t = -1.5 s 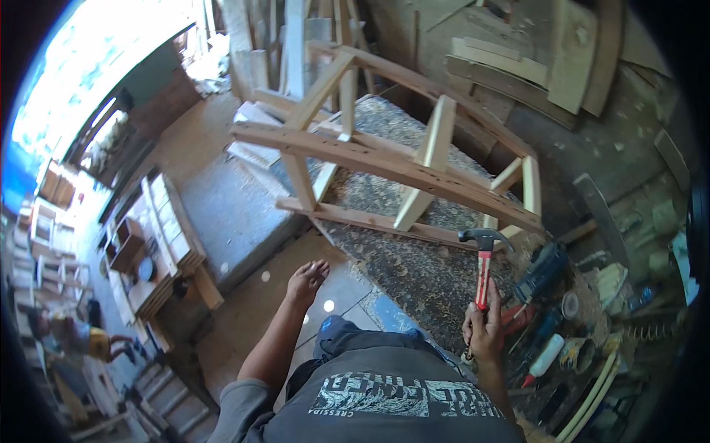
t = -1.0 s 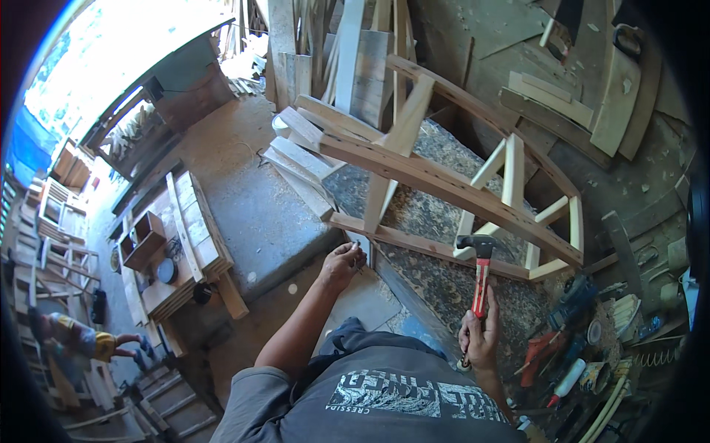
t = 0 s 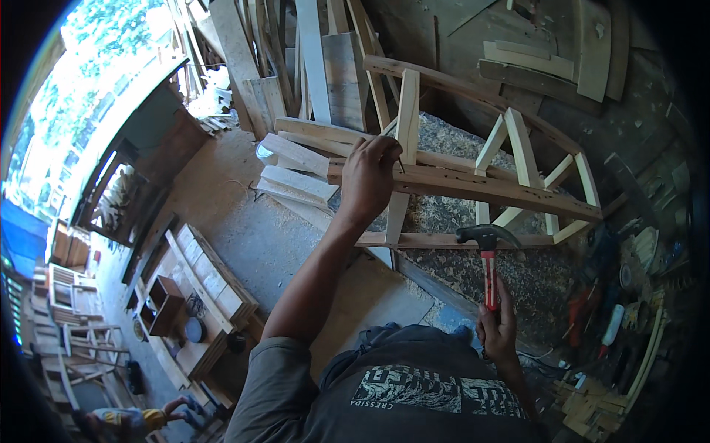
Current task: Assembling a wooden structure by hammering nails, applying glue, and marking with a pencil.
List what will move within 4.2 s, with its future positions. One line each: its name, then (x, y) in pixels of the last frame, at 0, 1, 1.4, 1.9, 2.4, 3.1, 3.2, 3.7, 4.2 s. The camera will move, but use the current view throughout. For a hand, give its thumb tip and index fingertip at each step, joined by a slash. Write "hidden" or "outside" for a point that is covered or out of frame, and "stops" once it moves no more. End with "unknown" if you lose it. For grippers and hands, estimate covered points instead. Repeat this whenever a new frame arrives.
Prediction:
red-handled claw hammer: (489, 266) (469, 270) (467, 265) (460, 257) (532, 207) (496, 230) (490, 221) (436, 202) (436, 200)
curved wooden frame: (477, 177) (477, 177) (474, 175) (483, 166) (476, 161) (478, 166) stops
metal nail: (401, 165) (402, 146) (402, 138) stops
left hand: (396, 150)/(394, 146) (402, 168)/(400, 162) (397, 195)/(384, 166) (403, 173)/(390, 147) (405, 162)/(394, 135) (388, 165)/(394, 133) (392, 167)/(394, 135) stops
right hand: (484, 308)/(494, 278) (470, 312)/(479, 282) (466, 308)/(474, 276) (458, 297)/(467, 268) (509, 243)/(514, 235) (484, 260)/(485, 252) (480, 255)/(481, 248) (442, 214)/(429, 227) (443, 212)/(429, 227)

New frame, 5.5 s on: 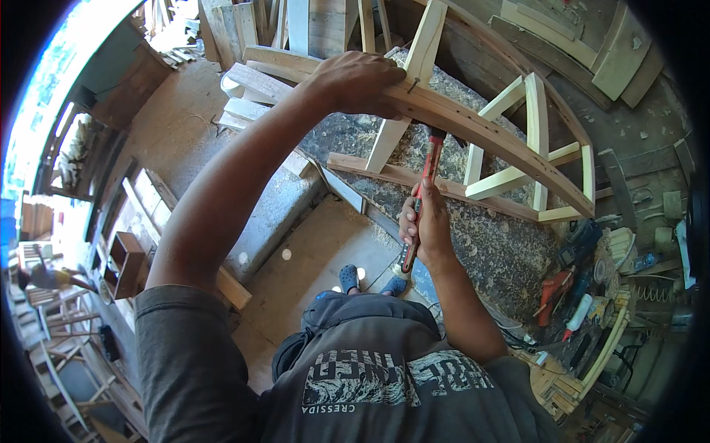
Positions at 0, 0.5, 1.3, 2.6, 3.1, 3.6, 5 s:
red-handled claw hammer: (432, 159) (471, 189) (484, 149) (468, 116) (495, 89) (558, 55) (506, 274)
curved wooden frame: (477, 127) (479, 128) (477, 129) (479, 129) (465, 125) stops
left hand: (394, 115)/(388, 81) (389, 121)/(393, 78) (395, 117)/(388, 81) (398, 120)/(391, 85) (388, 121)/(380, 84) (395, 120)/(387, 81) (382, 220)/(385, 216)
right hand: (432, 180)/(416, 193) (467, 217)/(452, 225) (488, 196)/(481, 171) (529, 157)/(522, 146) (525, 145)/(524, 150) (537, 132)/(551, 80) (493, 288)/(492, 300)

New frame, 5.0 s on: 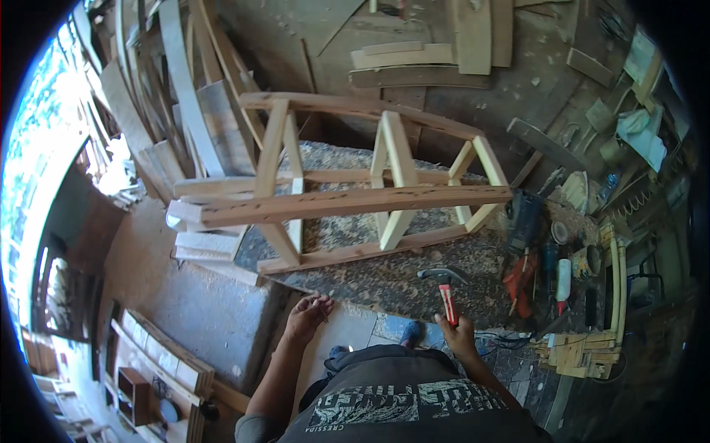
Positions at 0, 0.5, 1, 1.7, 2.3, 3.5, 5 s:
red-handled claw hammer: (447, 297) (513, 174) (434, 115) (516, 203) (415, 281) (546, 257) (531, 239)
curved wooden frame: (361, 186) (361, 186) (350, 185) (396, 188) (349, 189) (363, 175) (379, 180)
left hand: (316, 301)/(318, 296) (366, 227)/(369, 231) (383, 206)/(384, 218) (353, 183)/(356, 204) (417, 172)/(394, 166) (382, 215)/(385, 184) (479, 229)/(476, 229)
right hand: (440, 316)/(446, 326) (508, 189)/(508, 187) (442, 126)/(446, 126) (508, 220)/(509, 217) (401, 302)/(400, 291) (527, 258)/(527, 255) (521, 259)/(514, 258)

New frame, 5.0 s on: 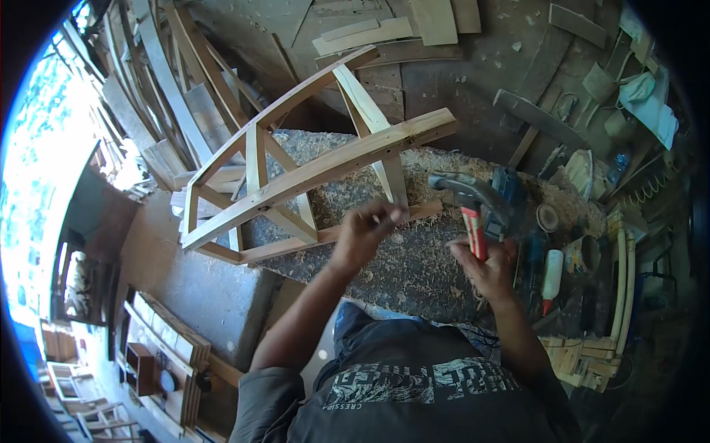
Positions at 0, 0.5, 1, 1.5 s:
red-handled claw hammer: (473, 225) (479, 221) (473, 213) (475, 201)
left hand: (399, 212)/(400, 211) (375, 124)/(373, 123) (384, 135)/(379, 130) (390, 171)/(361, 150)
right hand: (454, 249)/(450, 246) (464, 243)/(461, 244) (462, 234)/(460, 236) (463, 222)/(460, 227)

